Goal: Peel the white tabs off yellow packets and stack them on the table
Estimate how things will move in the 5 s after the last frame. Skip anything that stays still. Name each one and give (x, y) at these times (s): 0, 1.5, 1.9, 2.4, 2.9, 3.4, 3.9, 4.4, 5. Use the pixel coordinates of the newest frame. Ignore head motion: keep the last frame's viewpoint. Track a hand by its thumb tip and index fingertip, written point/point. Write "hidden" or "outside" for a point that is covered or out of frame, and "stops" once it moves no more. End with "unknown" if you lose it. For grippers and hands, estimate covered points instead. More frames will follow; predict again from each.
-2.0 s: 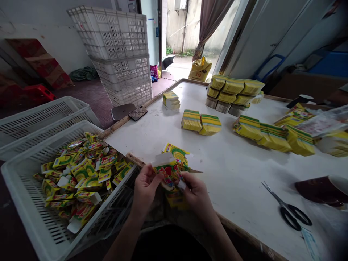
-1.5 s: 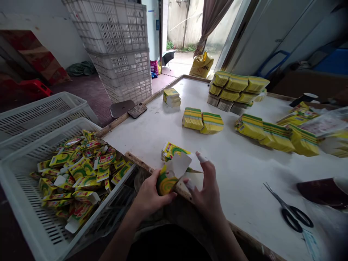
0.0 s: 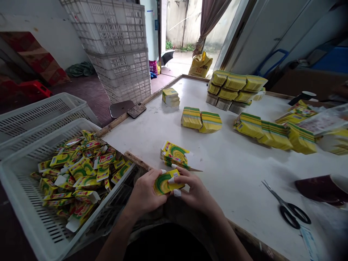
yellow-green carton: (176, 152) (150, 173) (162, 172) (173, 182) (176, 189) (171, 183) (164, 185) (104, 146) (79, 156)
yellow-green carton: hidden (176, 152) (176, 152) (176, 152) (176, 152) (176, 152) (176, 152) (176, 152) (170, 156)
left hand: (166, 192)/(166, 175) (142, 170)/(159, 164) (149, 170)/(148, 158) (176, 195)/(168, 170) (177, 197)/(176, 172) (172, 193)/(168, 169) (167, 194)/(162, 177) (106, 161)/(109, 160) (145, 171)/(148, 161)
right hand: (172, 192)/(168, 184) (156, 191)/(159, 175) (180, 176)/(171, 174) (180, 177)/(177, 165) (180, 175)/(168, 170) (175, 183)/(168, 165) (174, 188)/(166, 185) (182, 167)/(182, 155) (179, 169)/(180, 155)

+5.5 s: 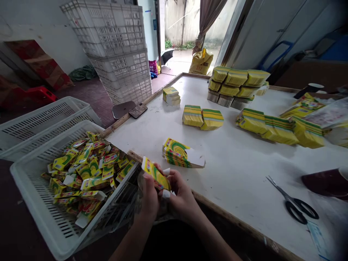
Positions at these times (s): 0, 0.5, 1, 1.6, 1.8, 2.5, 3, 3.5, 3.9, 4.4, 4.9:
yellow-green carton: (156, 174) (168, 173) (172, 173) (176, 179) (174, 184) (170, 179) (109, 149) (51, 163) stops
yellow-green carton: (178, 150) (178, 150) (178, 150) (178, 150) (178, 150) (178, 150) (178, 150) (176, 149) (142, 172) (162, 170) (173, 178)
right hand: (159, 194)/(163, 173) (181, 175)/(172, 172) (179, 170)/(177, 154) (178, 170)/(171, 168) (174, 181)/(167, 167) (178, 186)/(173, 181) (184, 166)/(186, 153) (188, 161)/(185, 150) (153, 198)/(156, 174) (171, 176)/(175, 176) (176, 182)/(173, 170)

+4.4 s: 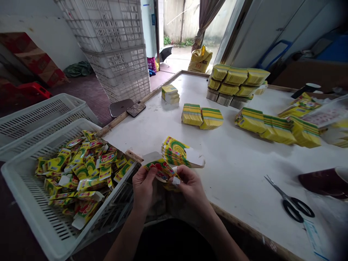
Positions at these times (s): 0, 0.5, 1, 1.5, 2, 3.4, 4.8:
yellow-green carton: (162, 171) (173, 179) (178, 185) (174, 180) (171, 181) (80, 171) (80, 171)
left hand: (154, 165)/(155, 164) (178, 193)/(171, 171) (179, 194)/(178, 172) (169, 187)/(168, 170) (170, 191)/(166, 172) (158, 170)/(157, 165) (167, 171)/(167, 169)
right hand: (171, 177)/(175, 177) (176, 182)/(173, 171) (175, 177)/(169, 165) (177, 180)/(168, 166) (180, 190)/(169, 186) (190, 158)/(183, 149) (192, 163)/(183, 152)

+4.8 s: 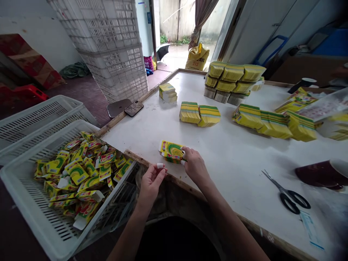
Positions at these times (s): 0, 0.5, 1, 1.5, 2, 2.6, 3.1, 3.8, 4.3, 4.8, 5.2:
yellow-green carton: (172, 149) (174, 150) (174, 150) (157, 170) (166, 166) (172, 176) (179, 184) (171, 176) (164, 178) hidden hidden
left hand: (165, 169)/(165, 167) (176, 165)/(173, 153) (174, 166)/(172, 154) (150, 167)/(157, 158) (164, 166)/(163, 162) (177, 191)/(172, 164) (181, 191)/(177, 170) (172, 186)/(169, 168) (163, 186)/(159, 169) (132, 159)/(122, 156) (156, 166)/(153, 159)
right hand: (190, 161)/(181, 150) (189, 158)/(184, 153) (190, 160)/(184, 155) (174, 184)/(177, 183) (166, 181)/(173, 174) (177, 182)/(168, 175) (178, 173)/(171, 168) (177, 183)/(170, 175) (180, 177)/(181, 160) (187, 157)/(181, 151) (183, 162)/(184, 152)

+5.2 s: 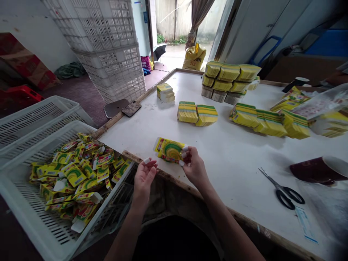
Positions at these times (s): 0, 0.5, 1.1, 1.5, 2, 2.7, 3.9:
yellow-green carton: (170, 150) (155, 170) (165, 175) (176, 187) (173, 174) (153, 166) hidden
yellow-green carton: hidden (172, 148) (172, 148) (172, 148) (172, 148) (172, 148) (146, 170)
left hand: (153, 166)/(151, 159) (148, 169)/(157, 163) (174, 190)/(166, 167) (180, 196)/(176, 171) (169, 186)/(166, 167) (158, 174)/(149, 160) (140, 166)/(152, 165)
right hand: (181, 161)/(181, 151) (161, 186)/(163, 172) (173, 181)/(167, 180) (172, 176)/(168, 165) (178, 175)/(172, 159) (173, 175)/(174, 154) (155, 192)/(159, 173)

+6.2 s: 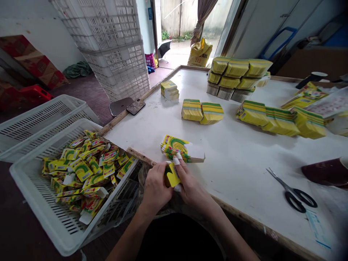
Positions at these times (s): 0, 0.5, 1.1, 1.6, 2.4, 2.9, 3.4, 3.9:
yellow-green carton: (172, 175) (174, 176) (174, 177) (172, 174) (178, 176) (128, 171) (76, 166) (76, 166)
left hand: (170, 181)/(171, 166) (174, 184)/(173, 165) (175, 185)/(173, 166) (174, 183)/(171, 164) (181, 187)/(172, 164) (102, 156)/(106, 156) (152, 161)/(152, 158) (171, 168)/(171, 166)
right hand: (178, 181)/(175, 157) (180, 184)/(168, 176) (178, 184)/(171, 174) (173, 183)/(172, 158) (179, 173)/(182, 160) (196, 156)/(195, 149) (187, 153)/(184, 150) (190, 154)/(185, 149)

